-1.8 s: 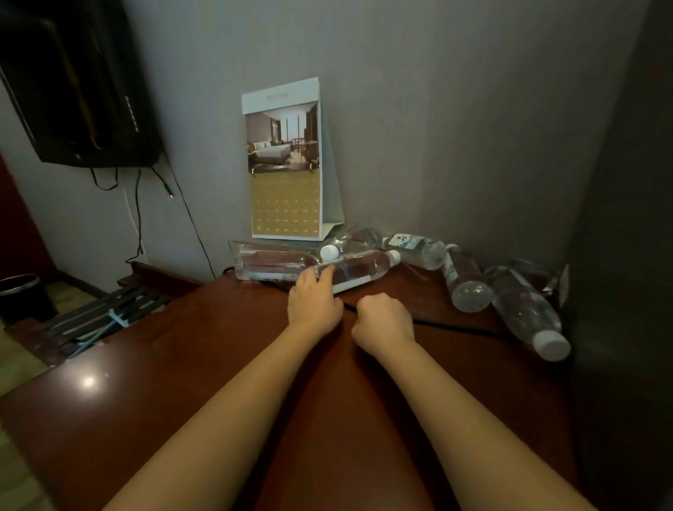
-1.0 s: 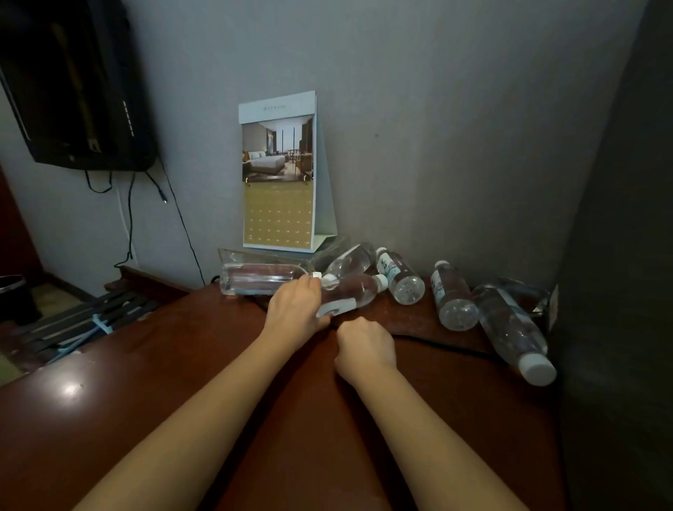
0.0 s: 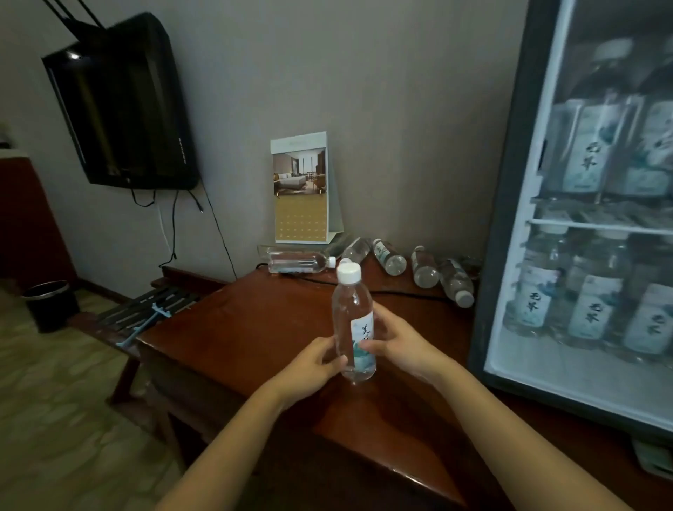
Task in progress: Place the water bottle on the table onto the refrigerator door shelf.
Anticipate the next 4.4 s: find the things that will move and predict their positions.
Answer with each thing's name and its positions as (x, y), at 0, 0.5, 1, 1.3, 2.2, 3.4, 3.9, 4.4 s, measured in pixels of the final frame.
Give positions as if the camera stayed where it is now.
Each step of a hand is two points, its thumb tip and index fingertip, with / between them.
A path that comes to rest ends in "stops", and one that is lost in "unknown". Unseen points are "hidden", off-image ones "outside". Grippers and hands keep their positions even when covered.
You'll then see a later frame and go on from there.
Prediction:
clear water bottle with white cap: (354, 325) (448, 379) outside outside hidden hidden hidden hidden
left hand: (347, 356)/(358, 337) (444, 422)/(434, 360) outside outside unknown
right hand: (358, 347)/(349, 301) (427, 416)/(424, 368) outside outside unknown

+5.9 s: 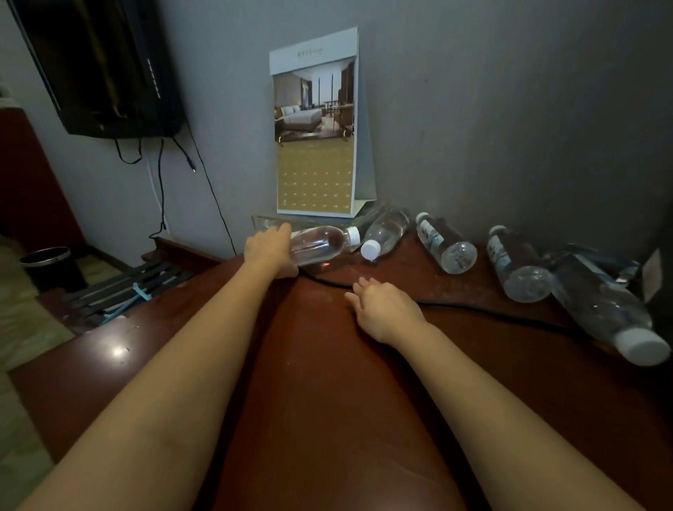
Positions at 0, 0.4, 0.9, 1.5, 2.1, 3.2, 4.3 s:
clear water bottle with white cap: (313, 245) (308, 291) hidden hidden hidden hidden hidden
left hand: (291, 268)/(285, 237) (281, 313)/(286, 268) outside/(399, 451) unknown
right hand: (348, 293)/(354, 286) (357, 315)/(352, 279) (412, 459)/(401, 374) unknown

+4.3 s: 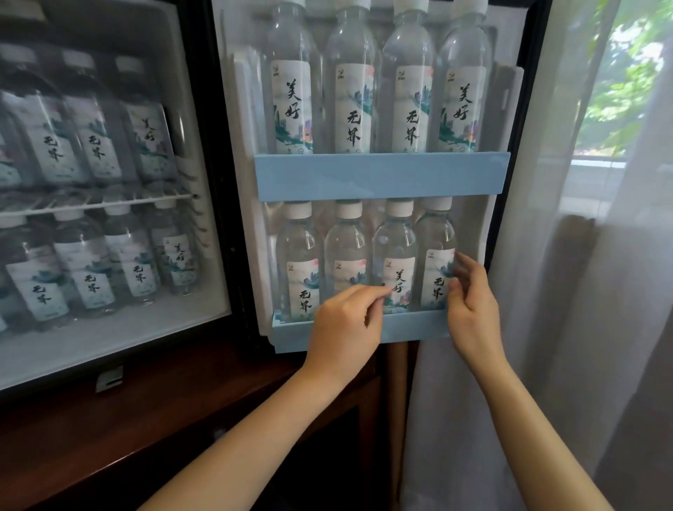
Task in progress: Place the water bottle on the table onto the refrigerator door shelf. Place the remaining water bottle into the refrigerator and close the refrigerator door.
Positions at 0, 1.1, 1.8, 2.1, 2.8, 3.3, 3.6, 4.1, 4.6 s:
left hand: (379, 298)/(388, 287) (347, 298)/(358, 289) outside outside outside outside outside outside outside
right hand: (452, 279)/(453, 250) (438, 296)/(440, 263) (17, 364)/(8, 371) outside outside outside outside outside outside

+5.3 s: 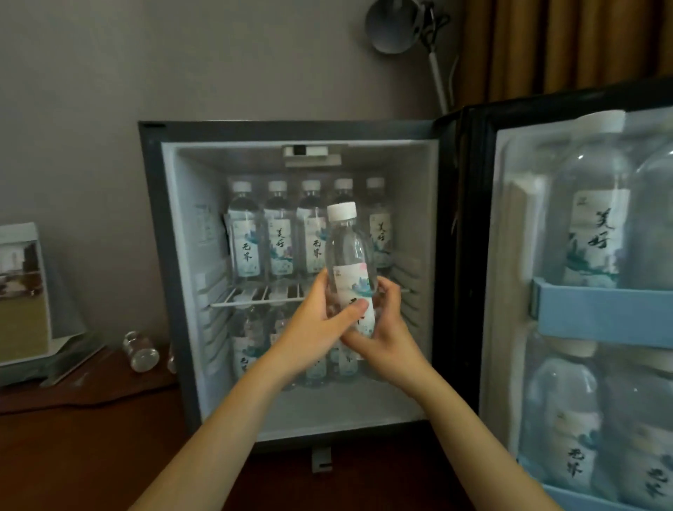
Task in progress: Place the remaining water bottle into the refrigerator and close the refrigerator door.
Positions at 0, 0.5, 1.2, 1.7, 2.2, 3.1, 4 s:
clear water bottle with white cap: (351, 274) (373, 232) (369, 231) (369, 239) stops
clear water bottle with white cap: (141, 352) (141, 352) (141, 352) (141, 352) (141, 352) (127, 360) (73, 399)
left hand: (366, 298)/(354, 264) (375, 253)/(366, 232) (367, 268)/(348, 260) (246, 318)/(255, 315) (68, 393)/(81, 387) (64, 398)/(66, 390) (58, 398)/(35, 358)
right hand: (335, 326)/(365, 279) (356, 271)/(376, 236) (361, 274)/(382, 244) (304, 344)/(298, 336) (107, 419)/(105, 405) (116, 364)/(144, 357) (63, 454)/(95, 380)

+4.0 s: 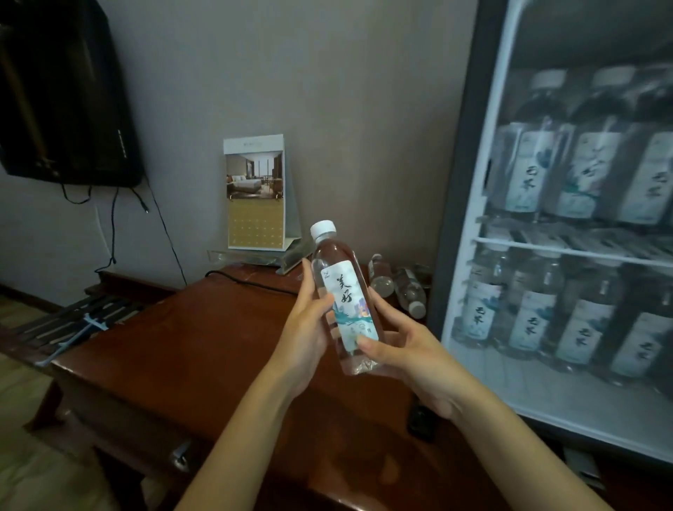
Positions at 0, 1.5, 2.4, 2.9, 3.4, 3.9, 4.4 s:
clear water bottle with white cap: (346, 299) outside outside stops
clear water bottle with white cap: (381, 275) (381, 275) (381, 275) (381, 275) (374, 269) (334, 276) (328, 310)
left hand: (334, 294)/(315, 253) outside/(672, 212) (555, 265)/(572, 253) (325, 297)/(335, 296) (314, 290)/(323, 291) (310, 290)/(315, 293) (310, 283)/(339, 286)
right hand: (351, 350)/(361, 287) outside (623, 306)/(606, 290) (356, 347)/(348, 334) (367, 276)/(385, 266) (328, 289)/(347, 286) (320, 350)/(334, 315)

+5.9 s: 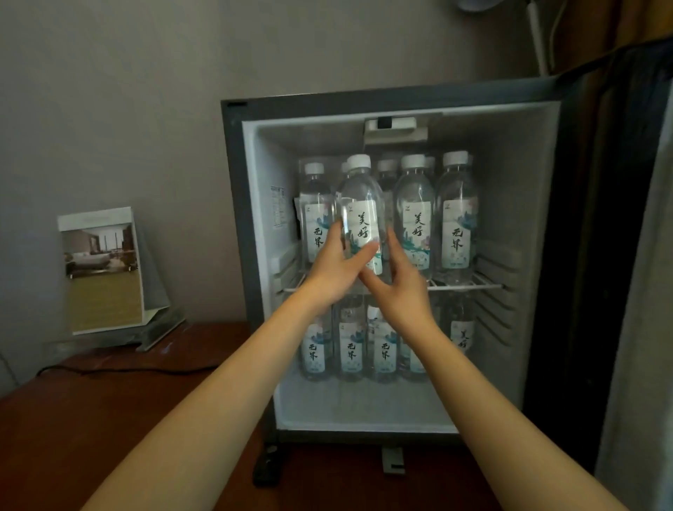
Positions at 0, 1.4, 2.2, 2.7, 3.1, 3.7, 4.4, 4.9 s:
clear water bottle with white cap: (362, 218) (373, 221) (379, 219) stops
clear water bottle with white cap: (265, 343) (265, 343) (265, 343) (259, 339) (246, 344) (191, 357) (176, 383) (197, 411)
left hand: (383, 238)/(360, 215) (361, 282)/(352, 263) (172, 393)/(176, 372) (167, 391)/(174, 379) (170, 392)/(178, 381) (200, 392)/(168, 354) (186, 407)/(199, 384) (218, 459)/(221, 405)
right hand: (357, 263)/(386, 221) (391, 294)/(384, 271) (187, 397)/(185, 386) (241, 374)/(260, 349) (228, 374)/(240, 359) (197, 337)/(199, 336) (167, 387)/(194, 361) (177, 430)/(206, 396)

